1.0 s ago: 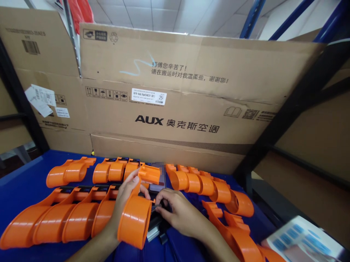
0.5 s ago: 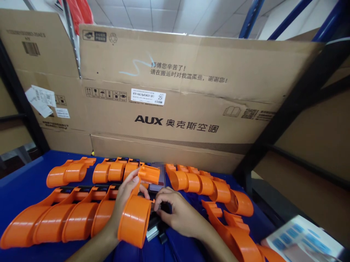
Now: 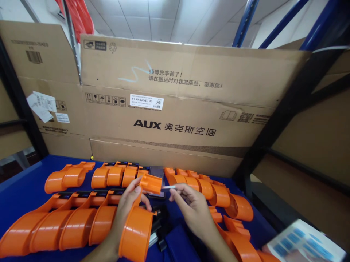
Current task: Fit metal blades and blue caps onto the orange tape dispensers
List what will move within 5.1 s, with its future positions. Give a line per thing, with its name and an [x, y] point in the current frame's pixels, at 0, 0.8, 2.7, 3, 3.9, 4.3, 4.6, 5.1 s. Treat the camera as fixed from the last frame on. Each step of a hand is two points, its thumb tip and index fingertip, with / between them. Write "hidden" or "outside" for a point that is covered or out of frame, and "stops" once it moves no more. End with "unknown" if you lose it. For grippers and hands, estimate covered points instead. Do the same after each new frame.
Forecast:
orange tape dispenser: [138, 221] [153, 224] [139, 224] [139, 224] [158, 230] [160, 233] [151, 232] [153, 238]
serrated metal blade: [169, 187] [173, 182] [155, 178] [155, 178] [159, 185] [161, 188] [159, 186] [157, 189]
black plastic clip: hidden hidden hidden [166, 215] [169, 190] [165, 195] [159, 191] [157, 195]
left hand: [142, 184]/[145, 180] [152, 189]/[151, 180] [145, 186]/[150, 185] [145, 186]/[148, 182] [157, 199]/[156, 184] [160, 202]/[159, 187] [155, 196]/[152, 183] [160, 202]/[154, 188]
right hand: [171, 189]/[169, 192] [178, 185]/[172, 191] [172, 208]/[166, 214] [172, 211]/[165, 216] [174, 197]/[168, 186] [171, 201]/[165, 187] [184, 188]/[180, 191] [189, 214]/[188, 212]

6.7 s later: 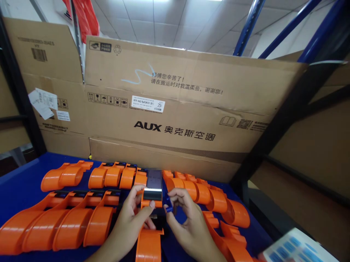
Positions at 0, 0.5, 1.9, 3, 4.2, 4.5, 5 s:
orange tape dispenser: [149, 235] [149, 235] [153, 242] [162, 245] [167, 217] [166, 218] [150, 196]
black plastic clip: [153, 195] [154, 195] [163, 210] hidden hidden hidden hidden
blue side cap: [170, 205] [167, 203] [172, 222] [153, 209] [145, 198] [148, 198] hidden
translucent blue cover: hidden hidden hidden [183, 224] [170, 194] [166, 196] [162, 206]
left hand: [154, 198]/[148, 188] [154, 200]/[148, 189] [166, 227]/[165, 197] [153, 207]/[159, 199] [147, 200]/[145, 184] [148, 199]/[144, 182] [146, 201]/[140, 179]
right hand: [168, 205]/[167, 195] [165, 203]/[168, 198] [174, 208]/[164, 197] [185, 226]/[177, 226] [174, 201]/[173, 189] [170, 202]/[168, 191] [161, 219]/[162, 189]

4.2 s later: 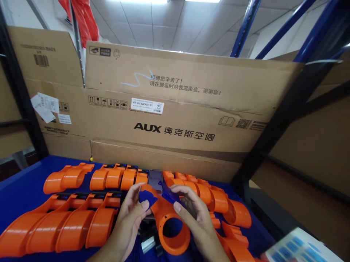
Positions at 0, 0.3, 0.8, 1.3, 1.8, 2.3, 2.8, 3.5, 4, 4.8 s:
orange tape dispenser: [166, 217] [166, 218] [150, 197] [151, 195] [150, 194] [159, 211] [88, 164] [84, 176] [82, 179] [82, 179]
orange tape dispenser: [74, 178] [74, 178] [74, 178] [74, 178] [74, 178] [74, 178] hidden hidden hidden [167, 231]
translucent blue cover: [170, 195] [167, 197] [162, 207] [160, 208] [160, 207] [173, 189] [108, 150] hidden hidden hidden
left hand: [148, 201]/[145, 185] [149, 200]/[145, 183] [147, 202]/[140, 181] [148, 200]/[139, 186] [148, 200]/[136, 181] [161, 229]/[154, 200] [87, 175]/[96, 152] [79, 184]/[98, 159] unknown
right hand: [174, 201]/[174, 190] [170, 203]/[169, 192] [162, 220]/[163, 190] [163, 219]/[161, 192] [162, 219]/[161, 192] [176, 199]/[171, 187] [188, 189]/[172, 188] [189, 189]/[172, 195] [188, 189]/[174, 195] [178, 187]/[173, 192]

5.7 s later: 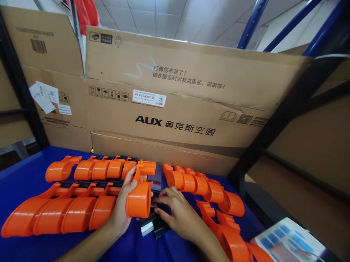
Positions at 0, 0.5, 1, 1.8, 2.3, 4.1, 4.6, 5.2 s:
orange tape dispenser: [139, 194] [141, 193] [144, 214] [148, 217] [150, 217] [139, 217] [148, 222] [157, 225]
serrated metal blade: hidden hidden [168, 185] [172, 177] [170, 179] [149, 172] [158, 181] [156, 184]
black plastic clip: hidden hidden hidden hidden hidden hidden [164, 210] [171, 185]
left hand: [136, 179]/[136, 167] [138, 179]/[138, 169] [146, 181]/[145, 186] [149, 182]/[148, 187] [149, 182]/[148, 181] [145, 179]/[143, 193] [153, 187]/[153, 194] [157, 194]/[157, 187]
right hand: [158, 207]/[153, 202] [164, 201]/[160, 203] [173, 183]/[173, 187] [174, 181]/[173, 179] [173, 183]/[172, 182] [165, 209]/[160, 203] [164, 210]/[160, 207] [174, 189]/[170, 181]

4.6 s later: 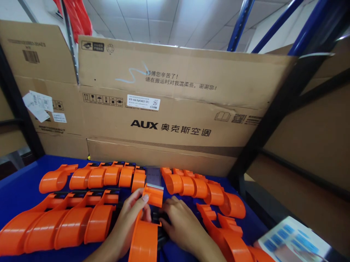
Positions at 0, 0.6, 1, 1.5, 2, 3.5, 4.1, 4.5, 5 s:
orange tape dispenser: [145, 231] [155, 234] [154, 235] [154, 237] [150, 244] [151, 243] [149, 235] stops
serrated metal blade: [155, 186] [153, 189] [154, 190] [153, 192] [156, 193] [156, 194] [150, 187] [152, 190] [153, 190]
black plastic clip: [163, 216] [169, 190] [160, 197] [157, 199] [156, 200] [156, 201] [149, 193] [152, 196] [153, 197]
blue side cap: hidden hidden hidden hidden hidden [180, 205] [167, 198] [167, 201] [164, 207]
left hand: [150, 192]/[150, 200] [155, 200]/[155, 192] [157, 203]/[156, 193] [157, 205]/[157, 195] [156, 204]/[155, 197] [158, 205]/[155, 195] [152, 196]/[150, 194] [154, 198]/[152, 196] [155, 200]/[153, 195]
right hand: [163, 216]/[159, 213] [171, 194]/[167, 186] [164, 201]/[159, 191] [167, 203]/[158, 194] [182, 201]/[178, 202] [180, 204]/[177, 203] [166, 197]/[165, 196] [168, 204]/[170, 211] [165, 208]/[170, 216]

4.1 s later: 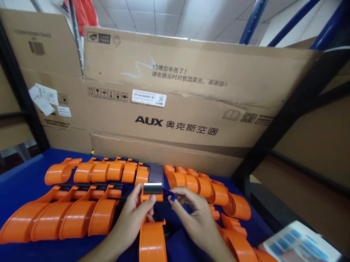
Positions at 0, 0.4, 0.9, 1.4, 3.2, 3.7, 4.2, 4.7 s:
orange tape dispenser: [152, 231] [153, 232] [153, 231] [153, 233] [160, 240] [158, 231] [168, 217] [170, 215]
blue side cap: [171, 196] [170, 199] [168, 205] [168, 217] [165, 212] [157, 201] [153, 194] [153, 195]
translucent blue cover: hidden hidden hidden hidden hidden [173, 210] [172, 194] [171, 194]
left hand: [155, 194]/[153, 191] [158, 196]/[155, 193] [158, 198]/[156, 192] [160, 198]/[160, 190] [165, 205]/[171, 196] [157, 197]/[161, 187] [152, 194]/[151, 182] [153, 195]/[150, 180]
right hand: [170, 196]/[169, 194] [172, 202]/[174, 209] [168, 206]/[173, 214] [173, 204]/[175, 207] [179, 191]/[175, 190] [174, 194]/[170, 194] [173, 197]/[169, 185] [173, 197]/[168, 185]

